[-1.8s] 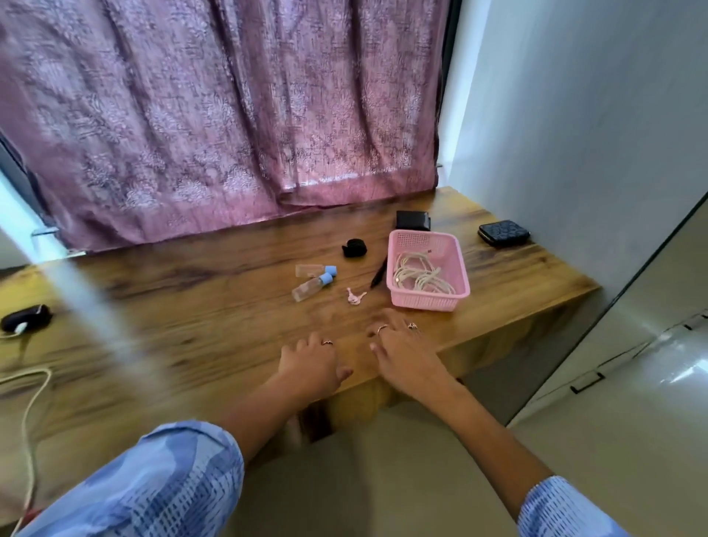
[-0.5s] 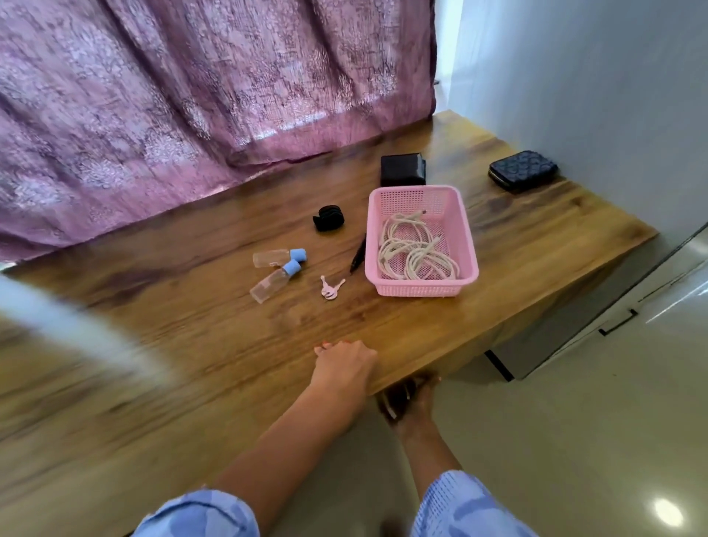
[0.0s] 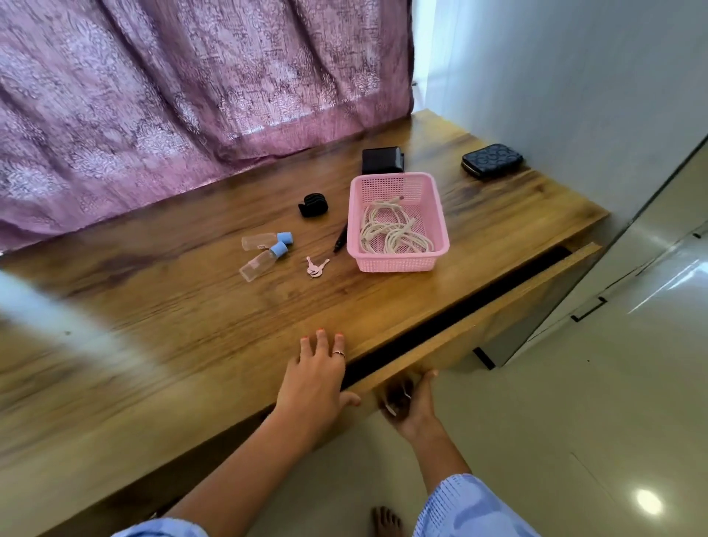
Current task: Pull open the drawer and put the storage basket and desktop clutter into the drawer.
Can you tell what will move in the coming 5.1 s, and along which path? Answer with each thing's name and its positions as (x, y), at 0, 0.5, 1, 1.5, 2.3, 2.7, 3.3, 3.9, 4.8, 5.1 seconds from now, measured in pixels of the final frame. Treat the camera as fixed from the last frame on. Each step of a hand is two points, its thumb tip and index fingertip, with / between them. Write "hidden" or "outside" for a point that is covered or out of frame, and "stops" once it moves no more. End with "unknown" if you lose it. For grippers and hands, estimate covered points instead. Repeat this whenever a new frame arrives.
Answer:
wooden desk drawer: (465, 330) (465, 402) (491, 439) (511, 429) stops
pink basket with white cables: (396, 223) (396, 223) (396, 223) (396, 223) (395, 222) (425, 224) (423, 451) (358, 412) stops
bunch of keys: (316, 268) (316, 268) (316, 268) (316, 268) (316, 268) (316, 268) (316, 268) (316, 268) (316, 268) (337, 282)
left hand: (358, 393)/(340, 327) outside/(408, 515) outside (456, 497)/(440, 444) (352, 363)/(339, 333) (315, 365)/(325, 334) (255, 405)/(267, 362) (261, 395)/(274, 367) (275, 377)/(277, 355) (272, 370)/(281, 352)
right hand: (431, 367)/(397, 370) (458, 445)/(504, 439) (507, 522)/(529, 471) (471, 396)/(482, 333) (430, 239)/(433, 229) (483, 251)/(475, 219) (494, 434)/(466, 407) (415, 427)/(401, 393) (321, 298)/(307, 253) (315, 285)/(310, 283)

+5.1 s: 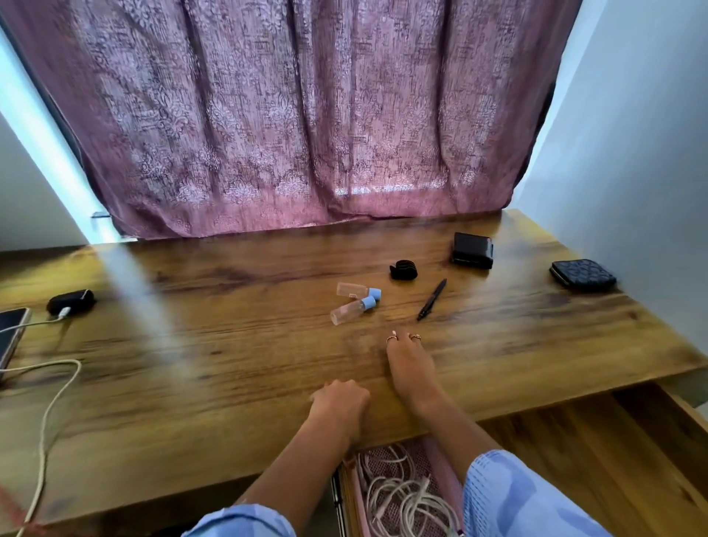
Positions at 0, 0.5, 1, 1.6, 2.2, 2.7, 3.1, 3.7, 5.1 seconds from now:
bunch of keys: (420, 350) (462, 393) outside outside stops
black pen: (431, 299) (431, 299) (431, 299) (431, 299) (431, 299) (435, 299) (457, 336) (518, 514) hidden
left hand: (344, 420)/(353, 404) (352, 460)/(357, 409) (353, 467)/(348, 418) (349, 449)/(347, 424) (434, 435)/(436, 366) (432, 430)/(431, 364) (438, 436)/(434, 357) (431, 442)/(431, 370) (420, 435)/(380, 383)
right hand: (398, 349)/(392, 344) (474, 402)/(469, 404) outside outside (482, 375)/(477, 361) (420, 300)/(424, 298) (448, 338)/(445, 334) (513, 516)/(501, 508) (364, 305)/(341, 294)

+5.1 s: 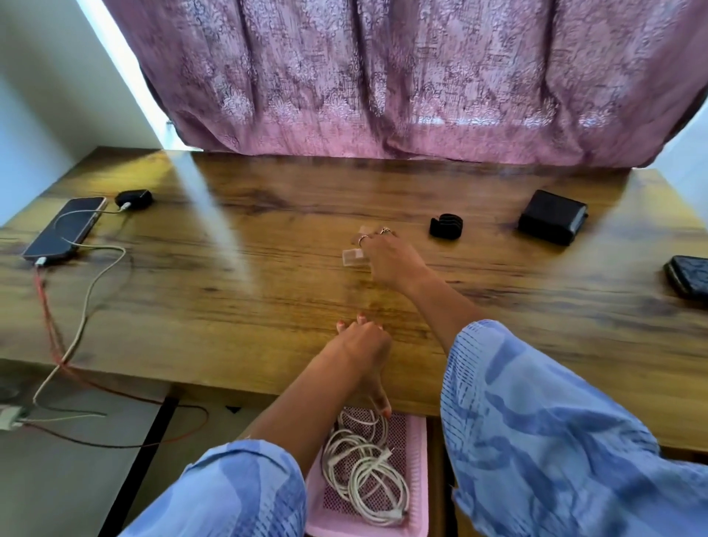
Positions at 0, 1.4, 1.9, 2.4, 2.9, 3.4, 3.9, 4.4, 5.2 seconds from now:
small clear bottle with blue cap: (360, 257) (497, 506) stops
small clear bottle with blue cap: (382, 243) (382, 243) (382, 243) (382, 243) (387, 245) (541, 415) (556, 515) stops
left hand: (388, 410)/(371, 344) (395, 409)/(384, 343) (394, 420)/(386, 368) (392, 412)/(391, 369) (396, 413)/(396, 368) (390, 420)/(394, 366) (408, 405)/(411, 384) (423, 424)/(411, 385) (426, 410)/(442, 321)
right hand: (379, 256)/(359, 240) (506, 519)/(484, 474) (480, 411)/(488, 410) (404, 278)/(414, 260) (391, 253)/(400, 248) (550, 424)/(555, 403) (555, 525)/(539, 489) (545, 536)/(538, 465) (464, 250)/(471, 235)

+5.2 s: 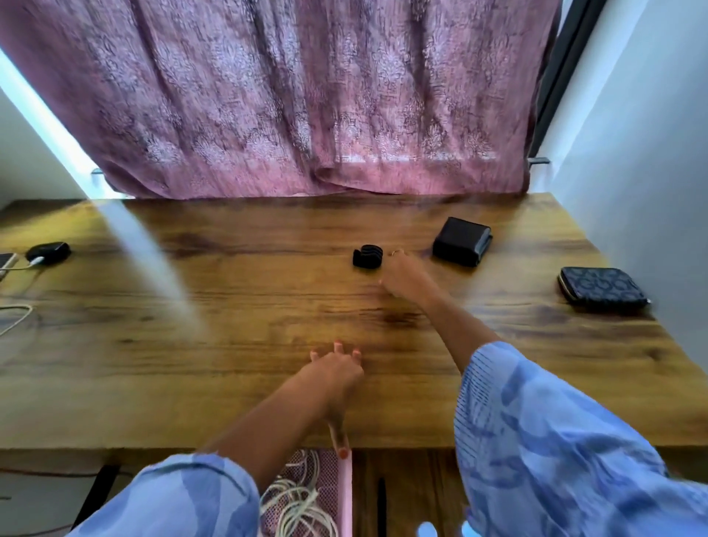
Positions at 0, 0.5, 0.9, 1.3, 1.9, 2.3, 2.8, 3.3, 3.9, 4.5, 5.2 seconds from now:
rolled black strap: (367, 257) (366, 259) (363, 262) (429, 332) (498, 528) stops
patterned zip wallet: (602, 288) (602, 288) (602, 288) (602, 288) (602, 288) (602, 288) (602, 288) (602, 288) (583, 289) (628, 373) (567, 535)
left hand: (343, 442)/(360, 349) (342, 443)/(357, 352) (342, 443)/(357, 351) (344, 439)/(361, 351) (362, 416)/(375, 407) (350, 424)/(389, 383) (425, 449)/(395, 405) (522, 440)/(511, 372) (524, 403)/(519, 376) (521, 432)/(516, 362) (447, 432)/(494, 410)
right hand: (381, 277)/(388, 263) (365, 250)/(369, 249) (361, 257)/(367, 251) (435, 333)/(423, 326) (509, 529)/(503, 508) (504, 530)/(511, 526) (592, 457)/(579, 451) (641, 343)/(633, 305) (606, 292)/(591, 269) (645, 415)/(643, 358) outside/(595, 531)

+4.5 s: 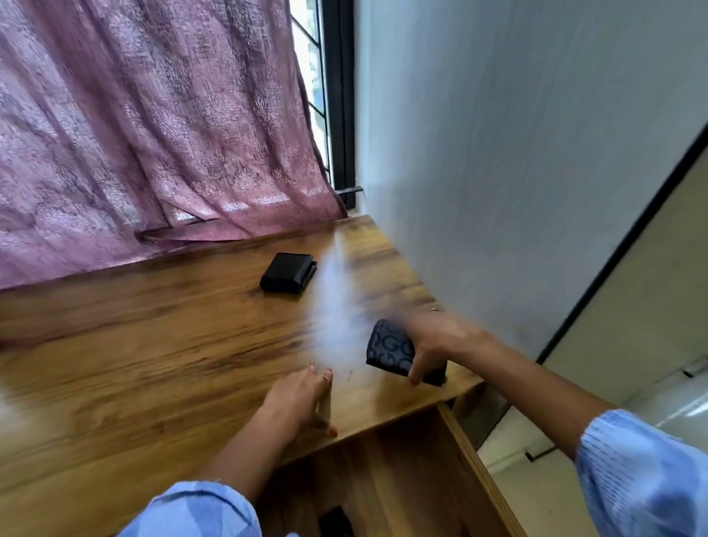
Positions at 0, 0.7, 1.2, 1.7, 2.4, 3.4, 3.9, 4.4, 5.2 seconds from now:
wooden desk drawer: (382, 487) (382, 487) (382, 487) (382, 487) (382, 487) (382, 487) (382, 487) (382, 487) (307, 504)
patterned zip wallet: (405, 352) (396, 512) (394, 501) stops
black leather wallet: (288, 272) (288, 272) (288, 272) (288, 272) (283, 273) outside outside outside outside
left hand: (332, 433)/(330, 370) (264, 459)/(307, 421) (279, 466)/(276, 450) (260, 422)/(267, 347) (263, 436)/(268, 344) (224, 510)/(226, 453) outside outside outside
right hand: (407, 384)/(409, 337) outside/(411, 496) (357, 459)/(387, 449) (289, 294)/(318, 295) (269, 275)/(291, 268) outside unknown

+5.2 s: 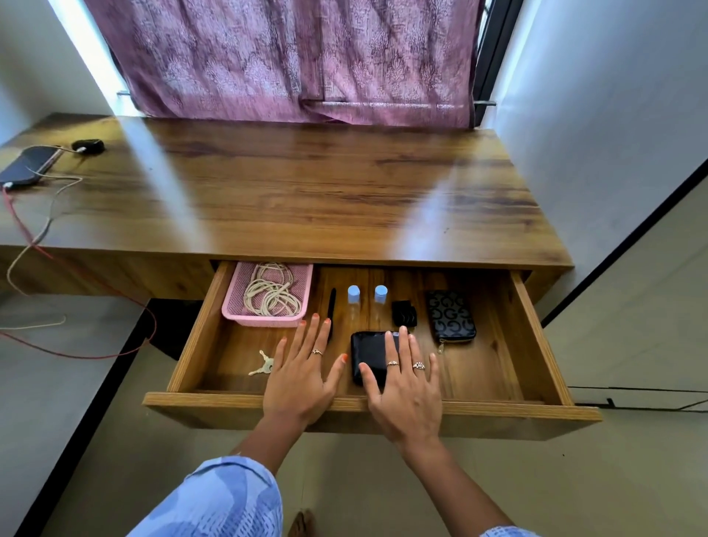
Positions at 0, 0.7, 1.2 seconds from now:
wooden desk drawer: (365, 349) (369, 325) (374, 316)
left hand: (341, 356)/(325, 315) (347, 290)/(338, 258) (359, 263)/(361, 241)
right hand: (365, 363)/(392, 336) (365, 296)/(385, 266) (362, 267)/(374, 247)

